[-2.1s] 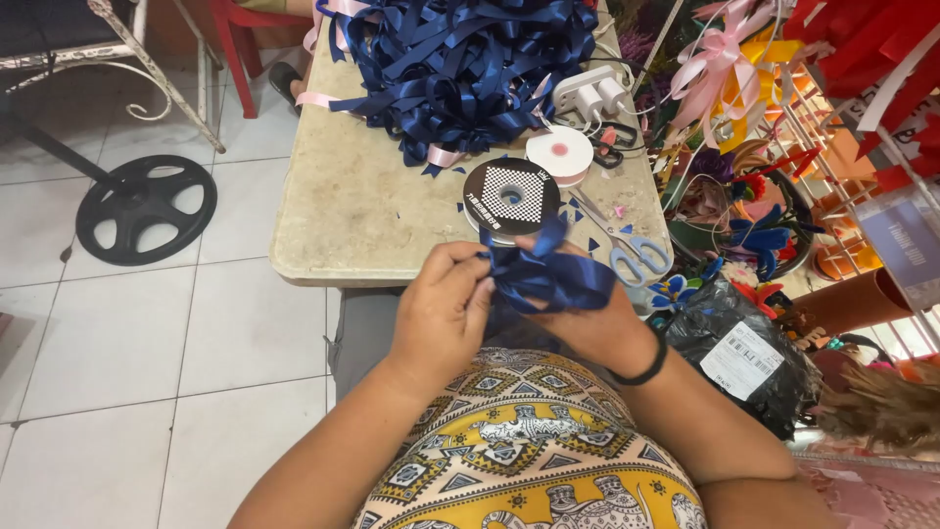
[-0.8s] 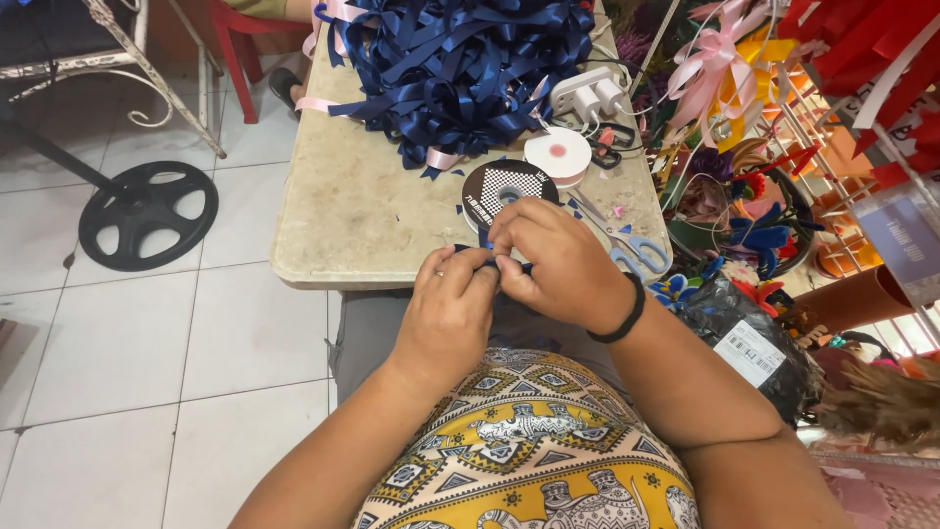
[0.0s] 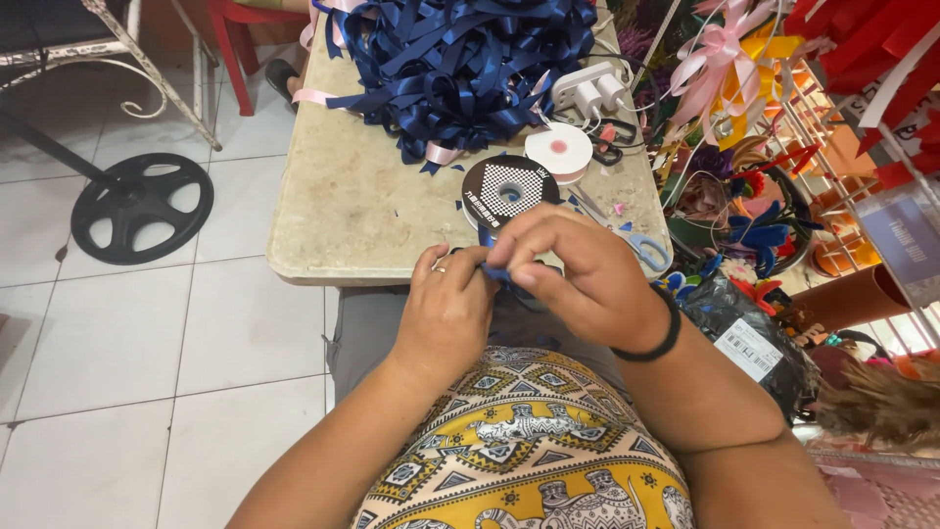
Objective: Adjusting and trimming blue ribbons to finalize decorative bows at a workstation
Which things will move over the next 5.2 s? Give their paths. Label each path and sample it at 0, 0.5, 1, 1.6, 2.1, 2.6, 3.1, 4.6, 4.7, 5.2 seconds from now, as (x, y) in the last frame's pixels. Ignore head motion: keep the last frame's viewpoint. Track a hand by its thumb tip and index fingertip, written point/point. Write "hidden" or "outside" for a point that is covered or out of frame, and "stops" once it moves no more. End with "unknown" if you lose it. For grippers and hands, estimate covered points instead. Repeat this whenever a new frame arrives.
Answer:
navy blue satin ribbon bow: (498, 275) (464, 226) (404, 187) (447, 197) (486, 223) (505, 229) (518, 239) (508, 223) stops
left hand: (491, 279)/(493, 275) (433, 225)/(441, 216) (365, 197)/(383, 190) (402, 202)/(420, 197) (454, 226)/(461, 223) (459, 239)/(470, 238) (475, 240)/(488, 245) (458, 224)/(475, 223) stops
right hand: (515, 270)/(511, 273) (549, 507)/(536, 517) (612, 330)/(600, 338) (509, 292)/(506, 292) (478, 249)/(482, 236) (477, 262)/(483, 258) (481, 260)/(496, 256) (492, 251)/(488, 244) (490, 265)/(485, 225) (476, 282)/(480, 238)

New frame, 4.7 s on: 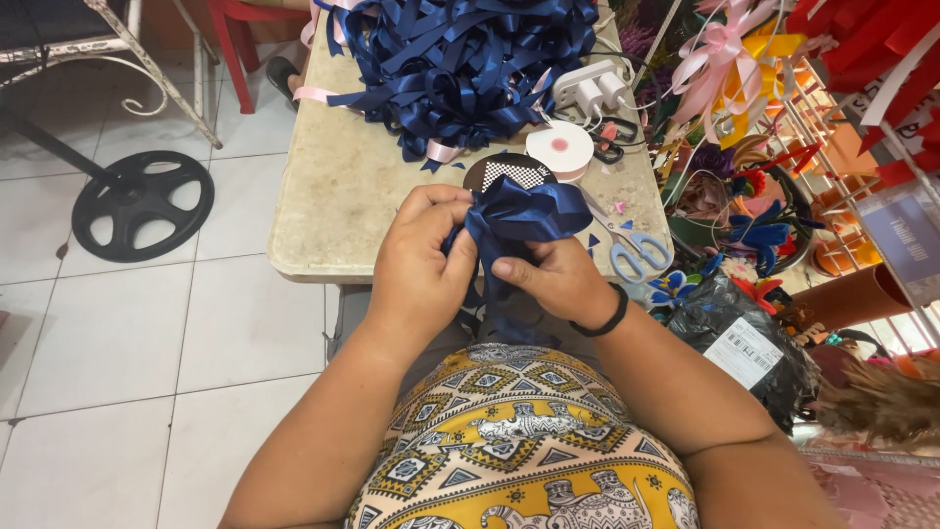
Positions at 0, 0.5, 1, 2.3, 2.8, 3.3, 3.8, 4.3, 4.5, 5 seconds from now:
navy blue satin ribbon bow: (514, 219) (515, 221) (526, 216) (532, 212) (536, 210) (543, 206) (523, 216) (507, 267) (503, 264) (494, 260)
left hand: (465, 222)/(482, 219) (464, 224)/(481, 220) (471, 226)/(485, 221) (479, 225)/(481, 214) (489, 227)/(489, 218) (499, 229)/(497, 224) (541, 297)/(562, 247) (509, 275)/(485, 268) (508, 272)/(478, 270) (527, 295)/(492, 192)
right hand: (495, 263)/(490, 222) (482, 280)/(485, 236) (499, 228)/(499, 199) (485, 238)/(498, 196) (508, 227)/(512, 262) (512, 225)/(524, 243) (533, 242)/(541, 214) (507, 271)/(501, 258) (503, 275)/(499, 255) (508, 241)/(510, 235)

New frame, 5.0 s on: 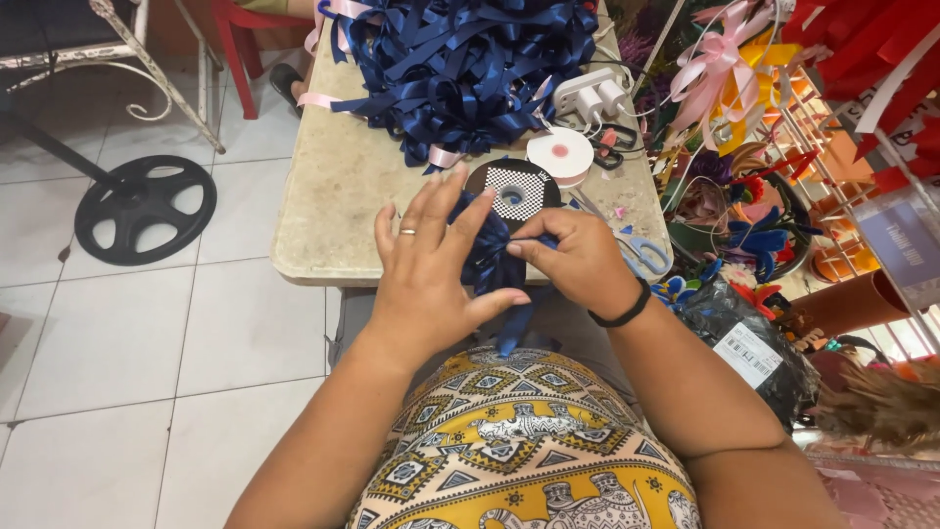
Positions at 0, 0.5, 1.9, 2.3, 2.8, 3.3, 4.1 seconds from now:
navy blue satin ribbon bow: (495, 264) (511, 273) (466, 249) (446, 245) (462, 251) (497, 270) (530, 297)
left hand: (528, 299)/(494, 198) (532, 292)/(519, 246) (454, 254)/(448, 264) (421, 250)/(417, 271) (443, 268)/(435, 284) (478, 290)/(470, 307) (517, 324)/(499, 335)
right hand: (509, 246)/(511, 240) (501, 276)/(500, 269) (568, 263)/(546, 245) (597, 226)/(591, 224) (656, 190)/(665, 185) (671, 160)/(684, 152) (699, 135)/(697, 150)

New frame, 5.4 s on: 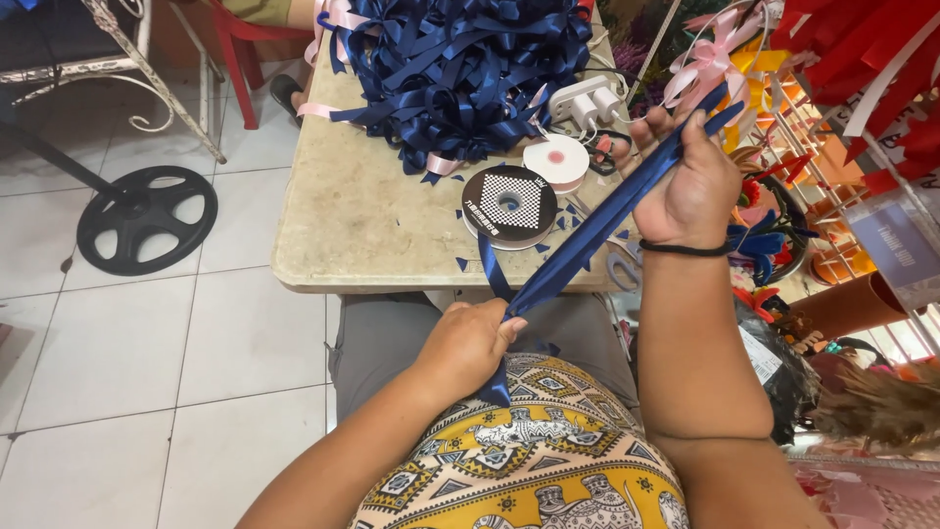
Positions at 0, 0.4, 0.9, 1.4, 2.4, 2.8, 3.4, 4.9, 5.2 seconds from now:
navy blue satin ribbon bow: (532, 295) (531, 305) (532, 307) (532, 308) (532, 296) (506, 289) (515, 312) (482, 265) (483, 262)
left hand: (520, 320)/(504, 338) (525, 330)/(508, 347) (525, 332)/(508, 350) (530, 331)/(505, 351) (524, 320)/(513, 345) (508, 291)/(505, 318) (526, 312)/(521, 341) (481, 264)/(478, 300) (478, 259)/(478, 299)
right hand: (691, 112)/(677, 122) (708, 115)/(697, 123) (719, 106)/(705, 111) (734, 114)/(700, 102) (715, 149)/(647, 133) (540, 273)/(551, 237) (536, 314)/(535, 310) (541, 236)/(521, 239) (544, 234)/(526, 234)

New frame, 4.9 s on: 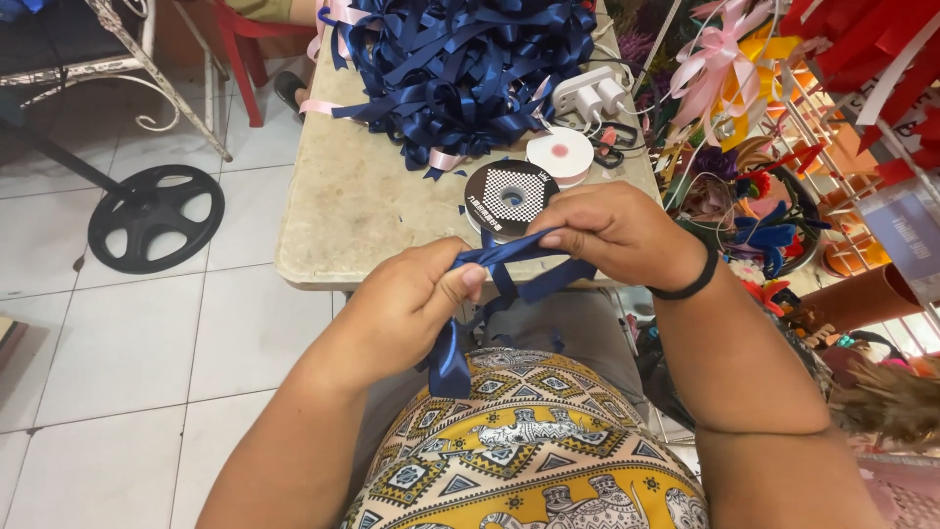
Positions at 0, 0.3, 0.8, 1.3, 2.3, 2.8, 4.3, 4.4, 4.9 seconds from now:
navy blue satin ribbon bow: (480, 262) (481, 258) (510, 288) (496, 281) (493, 298) (509, 301) (509, 315) (509, 315) (515, 290)
left hand: (478, 260)/(477, 297) (476, 255)/(477, 296) (514, 275)/(504, 313) (502, 262)/(499, 302) (485, 265)/(488, 272) (506, 285)/(512, 321) (499, 278)/(506, 305) (500, 277)/(507, 304) (505, 280)/(502, 296)
right hand: (540, 231)/(520, 234) (542, 229)/(525, 229) (538, 263)/(509, 245) (524, 304)/(522, 258) (521, 328)/(512, 301) (536, 311)/(536, 303) (524, 314)/(527, 305) (520, 317)/(525, 311) (524, 286)/(535, 278)

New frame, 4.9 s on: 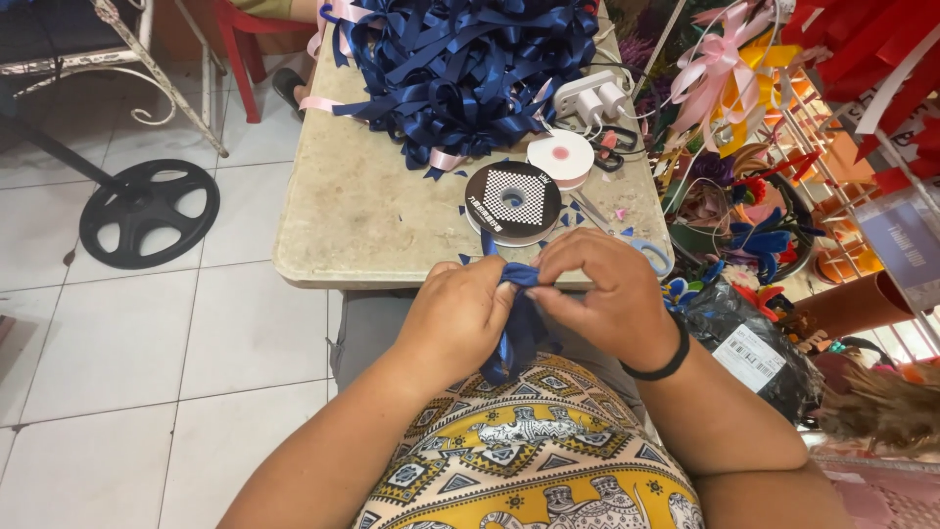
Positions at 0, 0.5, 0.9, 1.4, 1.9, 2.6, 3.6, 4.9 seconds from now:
navy blue satin ribbon bow: (517, 291) (531, 283) (541, 293) (544, 300) (546, 305) (546, 298) (524, 280) (531, 293)
left hand: (506, 281)/(503, 297) (536, 299)/(516, 313) (545, 309)/(523, 322) (543, 310)/(523, 328) (539, 313)/(524, 327) (541, 313)/(521, 333) (523, 292)/(499, 302) (534, 307)/(523, 334)
right hand: (526, 287)/(537, 280) (544, 261)/(544, 259) (544, 270)/(540, 265) (563, 282)/(554, 254) (575, 253)/(576, 222) (635, 185)/(623, 182) (579, 247)/(531, 239) (571, 299)/(528, 239)

